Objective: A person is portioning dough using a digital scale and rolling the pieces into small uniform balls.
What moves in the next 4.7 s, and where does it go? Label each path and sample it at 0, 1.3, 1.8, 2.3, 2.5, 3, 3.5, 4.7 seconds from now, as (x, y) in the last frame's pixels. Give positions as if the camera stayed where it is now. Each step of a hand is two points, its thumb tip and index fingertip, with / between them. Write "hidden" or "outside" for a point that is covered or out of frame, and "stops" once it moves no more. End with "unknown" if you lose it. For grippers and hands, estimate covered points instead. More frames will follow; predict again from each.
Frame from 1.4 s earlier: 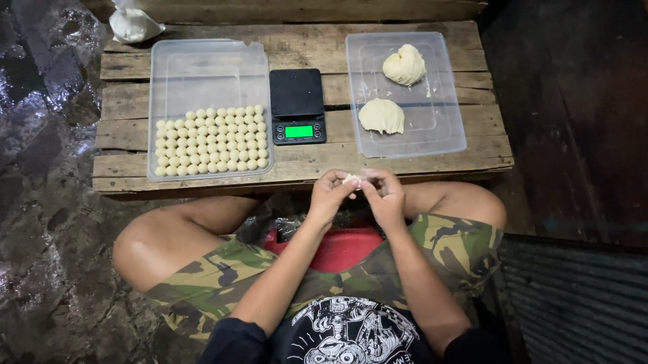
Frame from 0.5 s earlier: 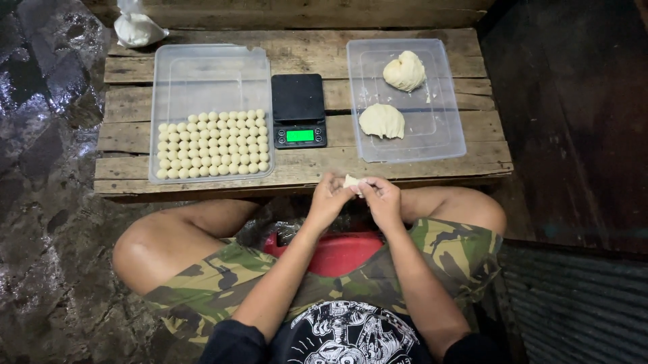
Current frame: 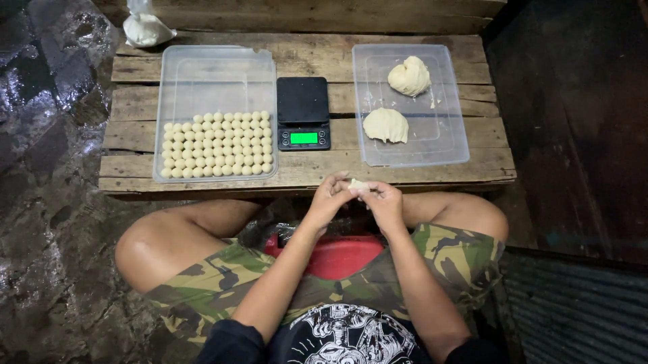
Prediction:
small dough piece (ball portion): (358, 186) hidden (299, 108) (299, 108) (299, 108) (303, 109) (336, 156) (299, 172)
left hand: (357, 190)/(351, 178) (301, 109)/(301, 96) (317, 229)/(315, 231) (322, 231)/(321, 231) (316, 194)/(316, 192) (301, 106)/(300, 95) (329, 161)/(330, 144) (305, 169)/(307, 168)
right hand: (358, 191)/(363, 184) (383, 175)/(377, 161) (356, 185)/(359, 177) (343, 194)/(345, 193) (347, 191)/(343, 189) (346, 191)/(344, 185) (350, 187)/(360, 171) (399, 139)/(405, 129)

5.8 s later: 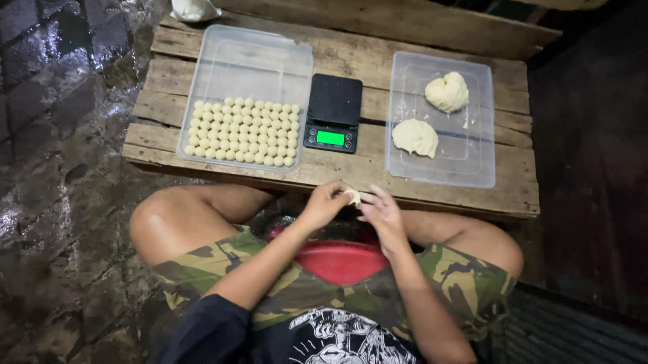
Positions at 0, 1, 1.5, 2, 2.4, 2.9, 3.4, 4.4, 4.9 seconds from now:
small dough piece (ball portion): (352, 197) (337, 87) (341, 108) stops
left hand: (351, 194)/(352, 189) (335, 103)/(338, 98) (323, 195)/(319, 197) (319, 202)/(316, 202) (319, 203)/(315, 202) (321, 205)/(317, 203) (322, 207)/(319, 203) (323, 211)/(321, 206) (324, 212)/(323, 206)
right hand: (366, 209)/(372, 190) (370, 201)/(363, 192) (366, 201)/(361, 193) (359, 202)/(364, 200) (358, 202)/(362, 199) (360, 202)/(362, 192) (355, 204)/(356, 194) (420, 143)/(426, 137) (417, 143)/(424, 143)

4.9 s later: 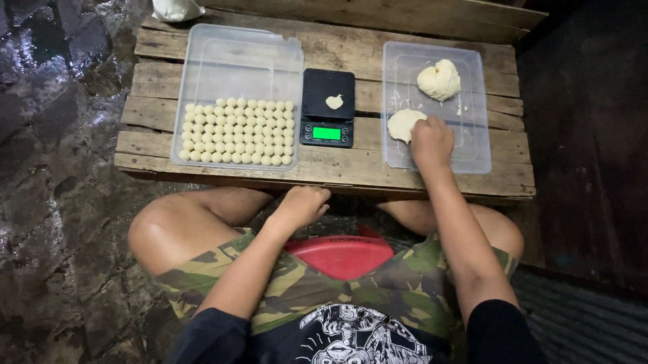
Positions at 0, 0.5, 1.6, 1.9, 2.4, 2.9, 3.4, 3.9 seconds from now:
small dough piece (ball portion): (334, 102) (334, 102) (334, 102) (334, 102) (334, 102) (339, 100) (370, 197) hidden
left hand: (326, 207)/(324, 201) (326, 210)/(326, 202) (328, 218)/(329, 208) (329, 220)/(330, 210) (336, 136)/(335, 132) (334, 104)/(330, 101) (373, 197)/(375, 197) (358, 233)/(378, 205)
right hand: (413, 132)/(419, 131) (388, 105)/(384, 106) (412, 190)/(415, 180) (409, 193)/(409, 189) (400, 186)/(405, 178) (415, 185)/(411, 187) (388, 204)/(400, 176) (379, 266)/(411, 206)

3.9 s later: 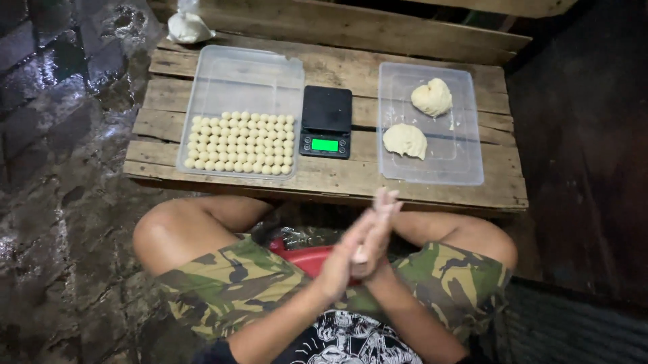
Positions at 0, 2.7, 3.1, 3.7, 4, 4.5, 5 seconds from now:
small dough piece (ball portion): hidden hidden (350, 245) (361, 258) (341, 247) (320, 236) hidden
left hand: (347, 236)/(368, 210) (344, 241)/(366, 218) (354, 235)/(369, 221) (358, 230)/(371, 210) (353, 225)/(369, 203) (317, 218)/(326, 223) (325, 213)/(324, 210)
right hand: (366, 265)/(395, 208) (353, 263)/(369, 207) (348, 254)/(366, 205) (347, 255)/(368, 209) (347, 267)/(374, 216) (366, 206)/(386, 184) (355, 202)/(370, 183)

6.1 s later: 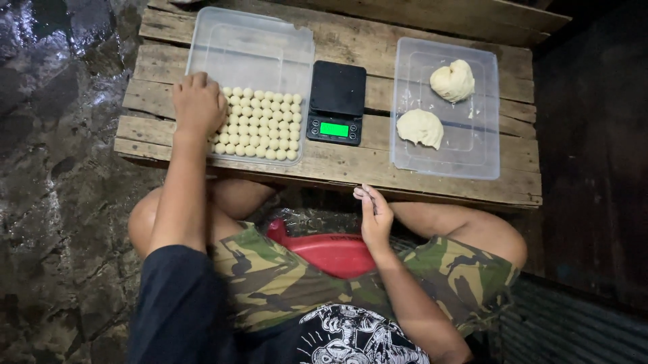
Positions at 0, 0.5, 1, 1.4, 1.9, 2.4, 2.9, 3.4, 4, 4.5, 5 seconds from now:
left hand: (221, 93)/(215, 90) (260, 113)/(237, 87) (343, 209)/(337, 213) (295, 184)/(298, 163) (296, 167)/(295, 146) (299, 145)/(294, 130) (300, 130)/(296, 111) (328, 120)/(321, 114) (426, 146)/(444, 123) (426, 151)/(443, 129) (422, 153)/(443, 129)
right hand: (366, 197)/(364, 185) (364, 197)/(363, 184) (362, 196)/(360, 184) (361, 195)/(360, 183) (361, 194)/(359, 183) (359, 193)/(358, 182) (357, 194)/(356, 183) (372, 189)/(381, 177) (431, 148)/(447, 133) (434, 150)/(450, 133) (438, 152)/(454, 140)

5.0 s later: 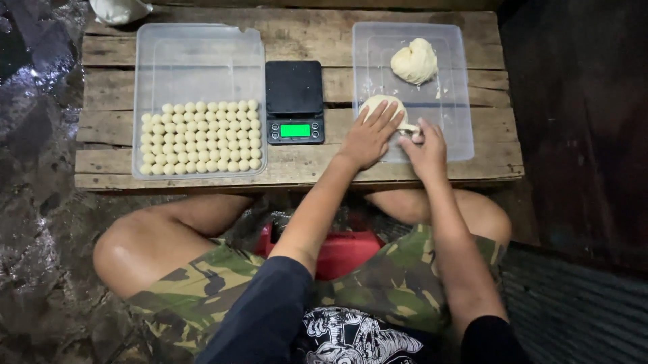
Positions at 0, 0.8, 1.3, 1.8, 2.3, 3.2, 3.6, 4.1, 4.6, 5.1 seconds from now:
small flat dough piece: (412, 129) (416, 147) (343, 182) (350, 189) (329, 179) (320, 184) stops
left hand: (387, 141)/(403, 114) (389, 151)/(400, 132) (344, 184)/(341, 182) (347, 186)/(345, 183) (330, 173)/(330, 172) (320, 189)/(318, 179) stops
right hand: (402, 138)/(417, 123) (426, 160)/(423, 144) (357, 200)/(362, 179) (361, 186)/(356, 180) (340, 177)/(335, 172) (323, 182)/(325, 180) (324, 180)/(328, 174) (328, 178)/(332, 174) (326, 186)/(330, 170) (327, 183)/(329, 173)

